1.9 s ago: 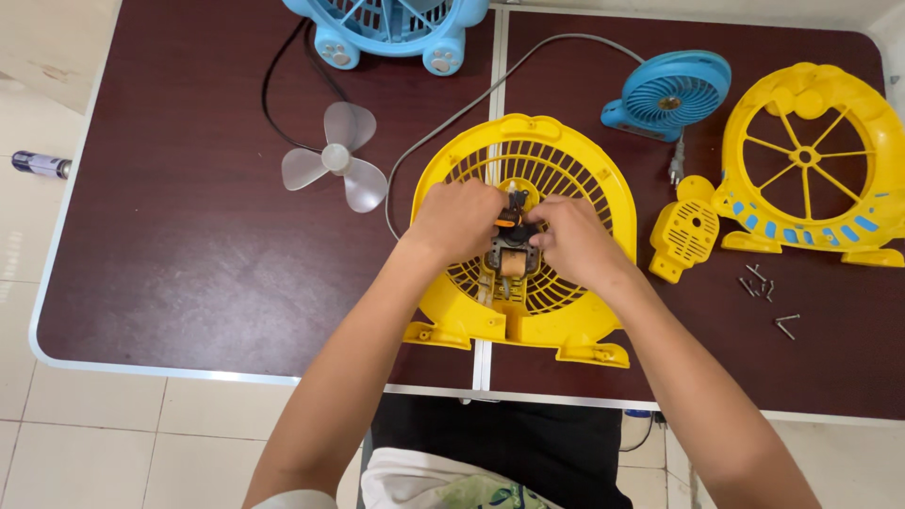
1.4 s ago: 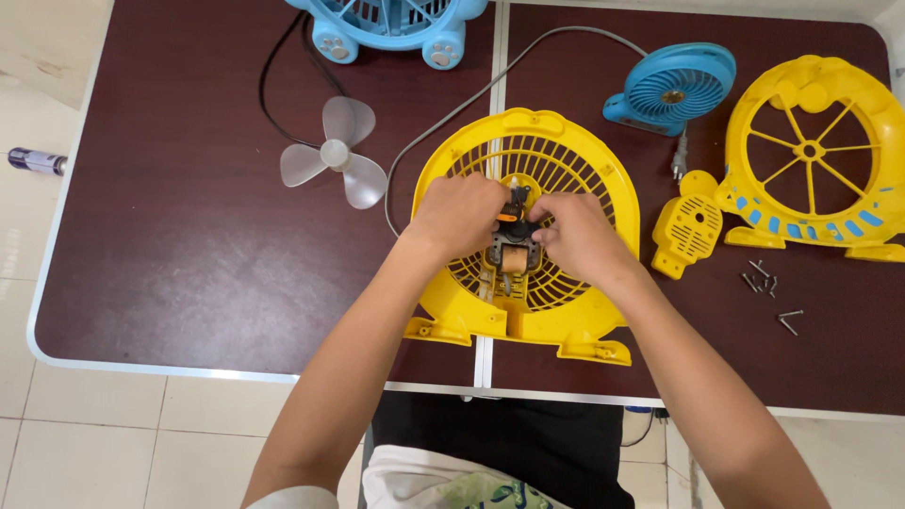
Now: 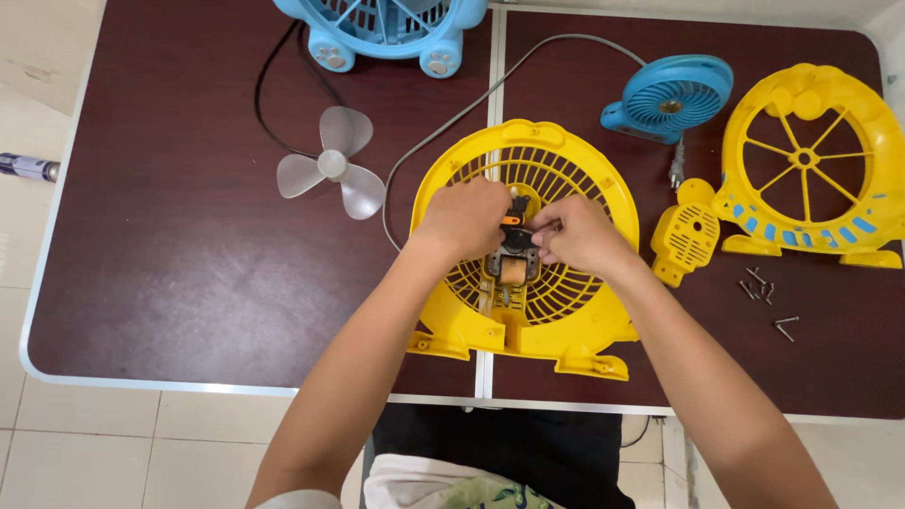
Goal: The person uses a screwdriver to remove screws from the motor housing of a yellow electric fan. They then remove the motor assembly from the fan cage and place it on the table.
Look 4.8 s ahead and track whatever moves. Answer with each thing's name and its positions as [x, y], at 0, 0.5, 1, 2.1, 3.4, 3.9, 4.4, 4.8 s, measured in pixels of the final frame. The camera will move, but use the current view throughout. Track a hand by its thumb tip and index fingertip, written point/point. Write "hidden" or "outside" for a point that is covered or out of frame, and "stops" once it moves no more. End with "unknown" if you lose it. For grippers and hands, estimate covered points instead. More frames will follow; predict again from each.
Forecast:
black and orange screwdriver: [511, 219] [514, 224] [516, 219] [512, 209] [577, 177] [533, 197] [522, 194] [542, 164]
yellow fan cage with motor: [522, 247] [525, 247] [525, 250] [526, 248] [236, 270] stops
long metal screw: [785, 332] [785, 332] [785, 332] [785, 332] [785, 332] [562, 208] [554, 211] [583, 175]
left hand: [491, 230]/[493, 212] [489, 236]/[493, 221] [491, 236]/[494, 220] [495, 231]/[492, 211] [598, 190]/[593, 156] [545, 204]/[537, 185] [535, 201]/[527, 185] [551, 174]/[534, 128]
right hand: [541, 236]/[531, 231] [546, 242]/[544, 234] [546, 242]/[542, 238] [542, 238]/[539, 232] [619, 204]/[607, 184] [571, 214]/[569, 201] [559, 221]/[565, 217] [593, 182]/[572, 165]

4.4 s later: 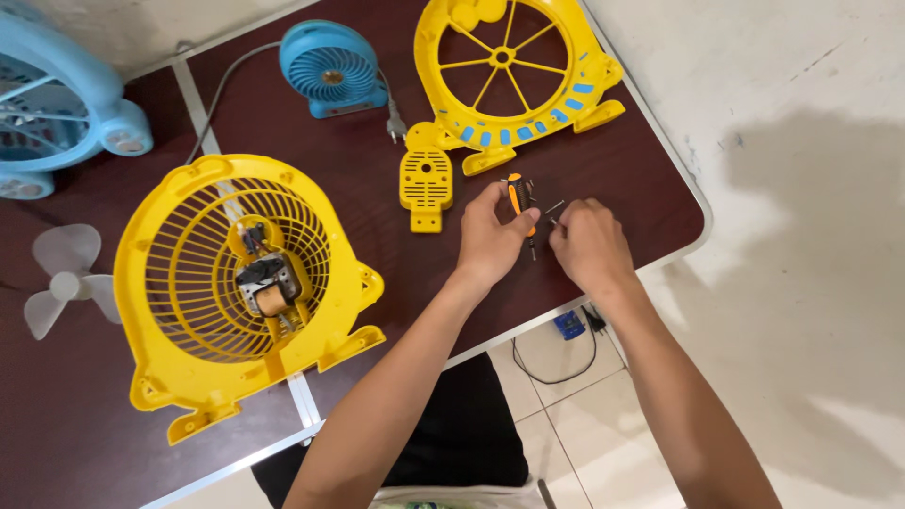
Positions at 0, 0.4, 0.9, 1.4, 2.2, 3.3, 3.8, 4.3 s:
black and orange screwdriver: [522, 206] [541, 178] [472, 170] [498, 172] [515, 182] [525, 222] stops
yellow fan cage with motor: [240, 284] [240, 284] [240, 284] [531, 255] [542, 252] stops
long metal screw: [554, 222] [582, 187] [506, 224] hidden hidden hidden hidden hidden
left hand: [535, 213]/[527, 197] [549, 187]/[532, 143] [487, 174]/[469, 134] [508, 184]/[498, 140] [525, 194]/[520, 141] [525, 239]/[539, 197] [525, 238]/[537, 198] [534, 236]/[549, 195]
right hand: [559, 232]/[565, 228] [590, 194]/[570, 178] [513, 231]/[512, 218] [516, 253]/[510, 236] [530, 254]/[525, 232] [525, 258]/[507, 245] [520, 236]/[510, 238] [517, 238]/[519, 222]

